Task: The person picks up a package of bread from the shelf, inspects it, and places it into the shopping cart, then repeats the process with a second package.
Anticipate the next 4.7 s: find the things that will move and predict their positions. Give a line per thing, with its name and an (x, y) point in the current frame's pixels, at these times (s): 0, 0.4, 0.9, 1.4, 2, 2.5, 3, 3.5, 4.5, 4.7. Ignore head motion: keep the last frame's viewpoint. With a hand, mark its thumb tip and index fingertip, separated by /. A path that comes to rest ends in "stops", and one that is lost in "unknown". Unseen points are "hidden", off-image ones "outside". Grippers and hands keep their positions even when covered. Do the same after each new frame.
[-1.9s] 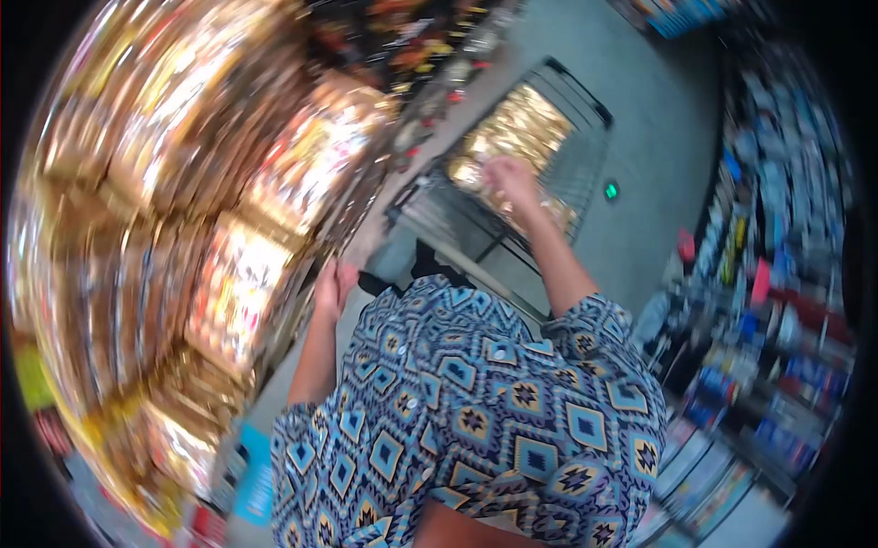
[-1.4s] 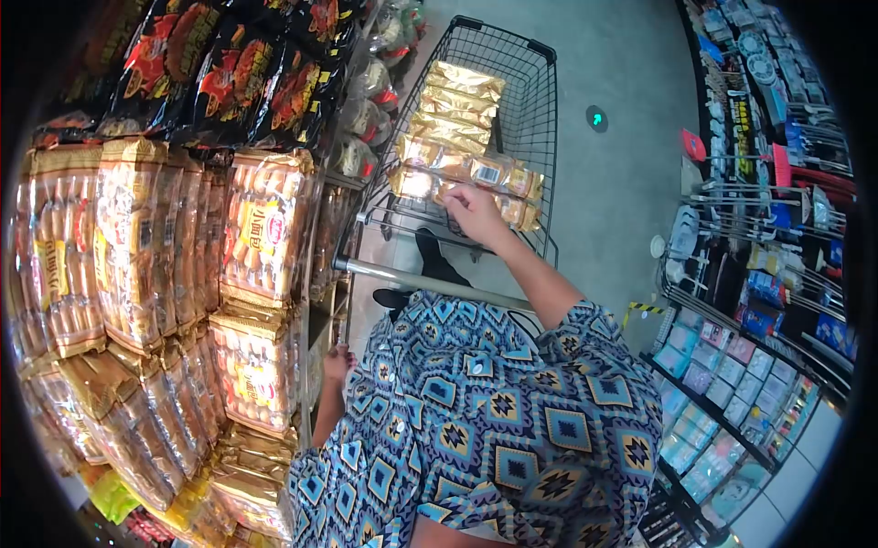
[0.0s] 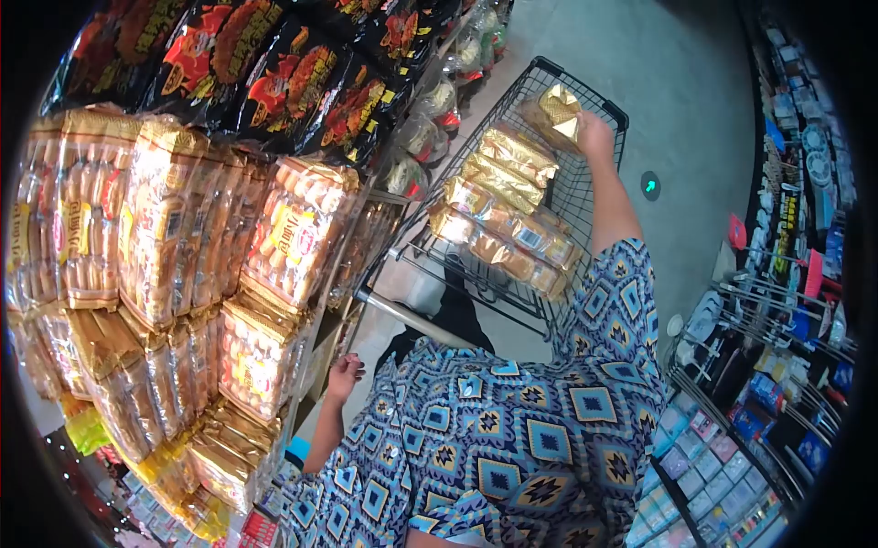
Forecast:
gold-edged pack of mini bread rolls: (551, 118) (567, 119) (397, 207) (283, 263) (350, 253) (307, 277) (296, 221) (304, 218) (308, 213) (300, 220)
left hand: (357, 357)/(358, 356) (333, 328)/(339, 330) (380, 323)/(403, 301) (243, 328)/(266, 285) (244, 319)/(266, 292) (269, 373)/(284, 337) (301, 314)/(275, 304) (304, 316)/(287, 301) (305, 301)/(278, 281) (305, 303)/(278, 283)
right hand: (580, 115)/(581, 117) (610, 100)/(611, 103) (565, 173)/(534, 157) (414, 328)/(391, 277) (345, 251)/(337, 243) (332, 256)/(322, 248) (321, 214)/(316, 207) (330, 218)/(337, 221) (348, 180)/(353, 182) (358, 186)/(370, 183)

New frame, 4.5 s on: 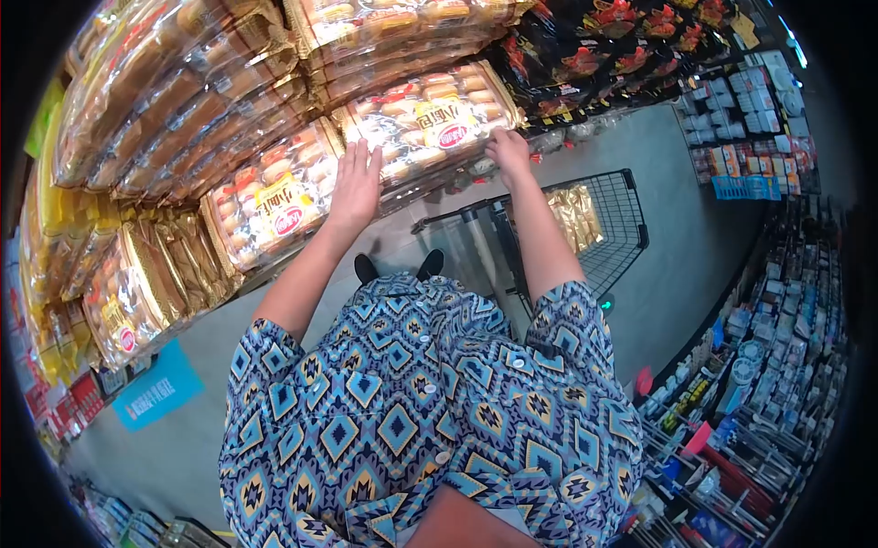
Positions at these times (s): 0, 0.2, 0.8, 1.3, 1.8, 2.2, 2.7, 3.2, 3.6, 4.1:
gold-edged pack of mini bread rolls: (587, 215) (587, 215) (587, 215) (587, 215) (581, 211) (572, 211) (582, 217) (647, 229) (635, 207) (598, 157)
left hand: (378, 186)/(378, 146) (379, 187)/(380, 148) (412, 241)/(414, 236) (344, 272)/(342, 274) (369, 274)/(366, 273) (349, 286)/(344, 284) (363, 284)/(359, 281) (368, 252)/(366, 261) (498, 183)/(501, 167) (386, 157)/(467, 150)
right hand: (497, 129)/(493, 134) (497, 139)/(498, 146) (492, 187)/(491, 182) (508, 229)/(506, 224) (603, 223)/(605, 221) (582, 219)/(595, 213) (601, 224)/(600, 227) (684, 235)/(681, 235) (740, 249)/(728, 234) (713, 234)/(701, 207)

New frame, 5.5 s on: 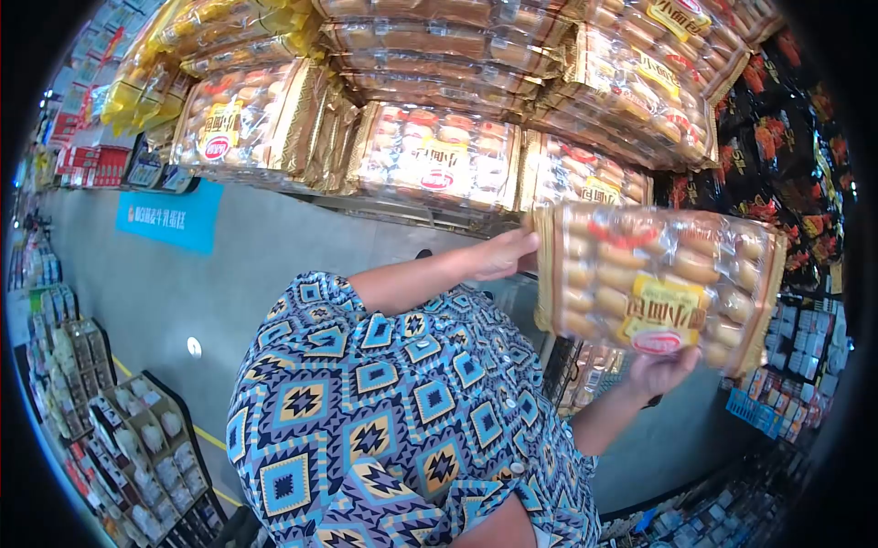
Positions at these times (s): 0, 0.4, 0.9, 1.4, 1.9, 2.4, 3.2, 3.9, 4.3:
gold-edged pack of mini bread rolls: (656, 285) (571, 228) (491, 194) (462, 161) (463, 160) (465, 157) (467, 151) stops
gold-edged pack of mini bread rolls: (632, 351) (632, 351) (632, 351) (632, 351) (632, 351) (632, 351) (632, 351) (628, 337) (622, 332)
left hand: (538, 237)/(558, 224) (470, 230)/(482, 215) (378, 188)/(416, 183) (374, 196)/(381, 188) (407, 217)/(381, 197) (411, 217)/(384, 192) (381, 273)/(377, 276) (463, 257)/(459, 255) (422, 262)/(417, 259)
right hand: (689, 351)/(690, 318) (670, 334)/(653, 281) (592, 245)/(589, 224) (550, 200)/(550, 187) (519, 230)/(555, 190) (526, 220)/(560, 178) (633, 330)/(635, 326) (625, 354)/(631, 356) (618, 341)/(624, 342)

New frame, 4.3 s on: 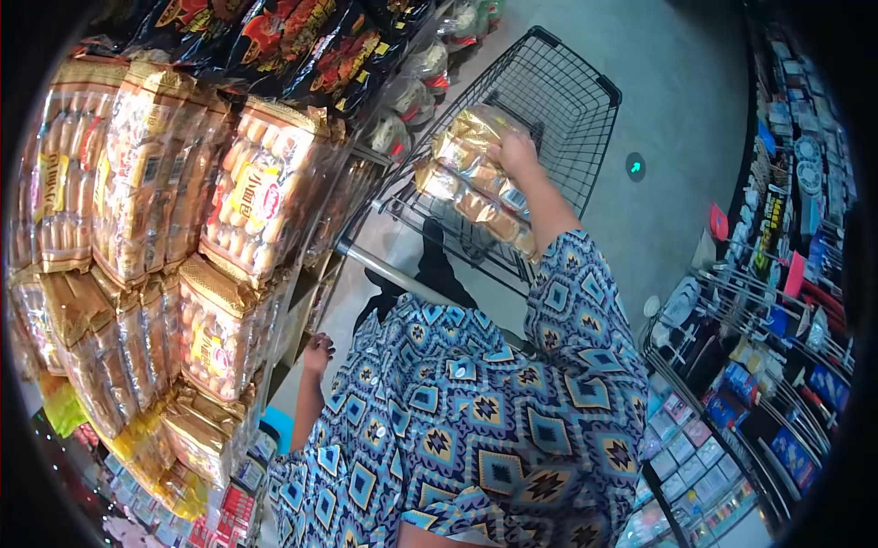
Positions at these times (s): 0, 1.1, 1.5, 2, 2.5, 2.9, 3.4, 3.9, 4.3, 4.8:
gold-edged pack of mini bread rolls: (484, 134) (508, 118) (270, 246) (273, 261) (302, 293) (363, 157) (257, 196) (271, 184) (257, 197) (267, 183)
left hand: (328, 335)/(329, 333) (340, 270)/(356, 256) (269, 317)/(285, 262) (243, 312)/(256, 266) (296, 316)/(291, 260) (292, 302)/(299, 272) (274, 302)/(279, 276) (286, 307)/(284, 281) (295, 304)/(286, 277) (303, 293)/(299, 274)
right hand: (493, 145)/(503, 133) (699, 133)/(670, 108) (462, 243)/(433, 200) (456, 208)/(402, 181) (341, 299)/(335, 212) (477, 192)/(444, 126) (285, 201)/(286, 171) (295, 179)/(294, 166) (313, 174)/(326, 177) (324, 188)/(359, 128)

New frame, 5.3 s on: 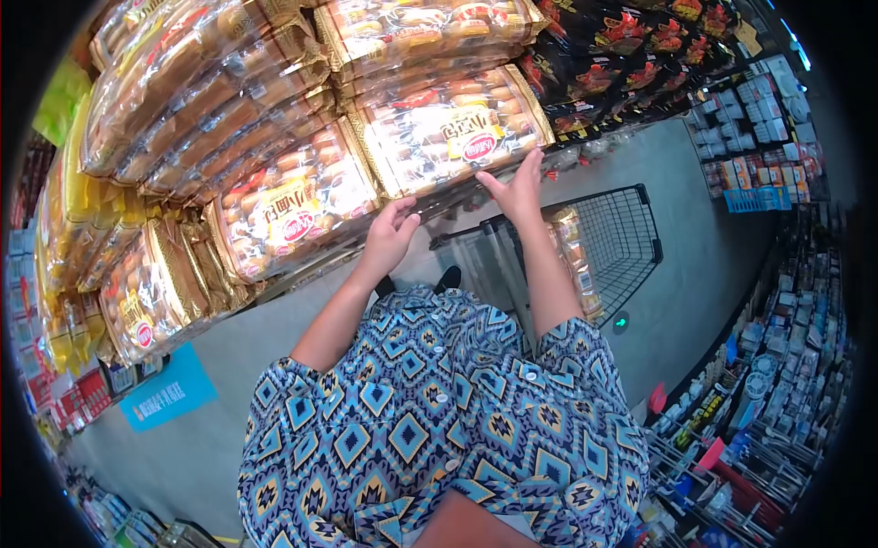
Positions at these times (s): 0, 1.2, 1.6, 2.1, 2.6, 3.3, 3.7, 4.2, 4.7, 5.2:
gold-edged pack of mini bread rolls: (453, 132) (432, 122) stops
gold-edged pack of mini bread rolls: (576, 260) (588, 263) (602, 267) (597, 261) (697, 259) (592, 164) (405, 240) (267, 242) (223, 236) (223, 224)
left hand: (417, 216)/(414, 202) (366, 265)/(364, 269) (370, 269)/(369, 272) (360, 281)/(358, 284) (425, 253)/(425, 246) (464, 251)/(468, 208) (328, 243)/(352, 213) (239, 279)/(265, 251) (223, 305)/(235, 284) (227, 297)/(240, 289)
right hand: (481, 176)/(538, 149) (593, 300)/(599, 298) (565, 276)/(585, 259) (567, 263)/(584, 254) (688, 280)/(695, 271) (627, 254)/(622, 212) (664, 234)/(605, 195) (460, 202)/(447, 166) (324, 172)/(330, 153) (332, 207)/(342, 141)

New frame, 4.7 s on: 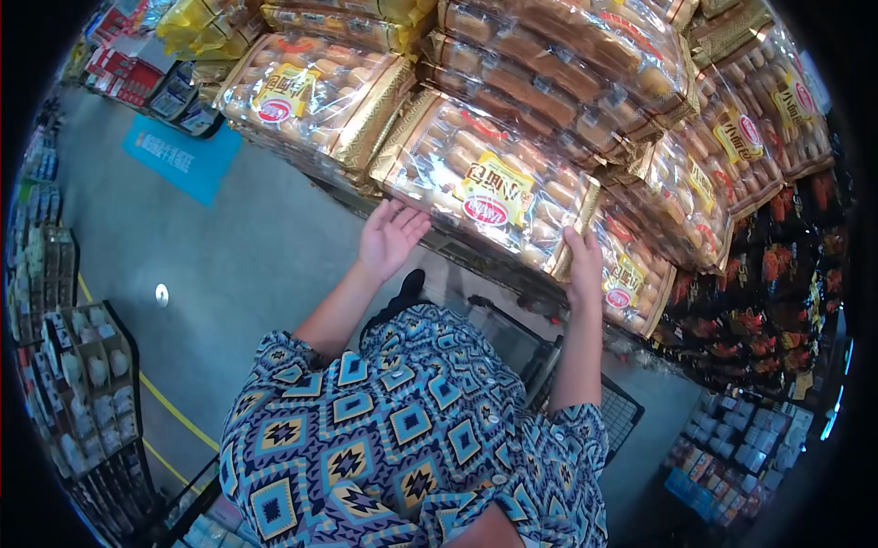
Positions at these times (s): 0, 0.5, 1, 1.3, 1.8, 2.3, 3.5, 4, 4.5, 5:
gold-edged pack of mini bread rolls: (487, 182) (491, 176) (490, 177) (490, 175) (505, 179) stops
gold-edged pack of mini bread rolls: (565, 410) (565, 410) (565, 410) (565, 410) (565, 410) (565, 410) (571, 401) (572, 402) (576, 401) (677, 436)
left hand: (384, 201)/(409, 200) (393, 200)/(406, 207) (389, 190)/(402, 197) (408, 204)/(421, 215) (431, 223)/(435, 237) (392, 277)/(388, 277) (442, 287)/(431, 285) (448, 288)/(440, 287) (434, 285)/(428, 286) (521, 325)/(518, 325)
right hand: (568, 232)/(572, 220) (551, 257)/(595, 230) (539, 264)/(580, 232) (538, 261)/(578, 230) (571, 274)/(607, 253) (605, 422)/(607, 422) (558, 406)/(569, 405) (554, 399)/(575, 397) (557, 405)/(574, 403) (645, 458)/(653, 459)

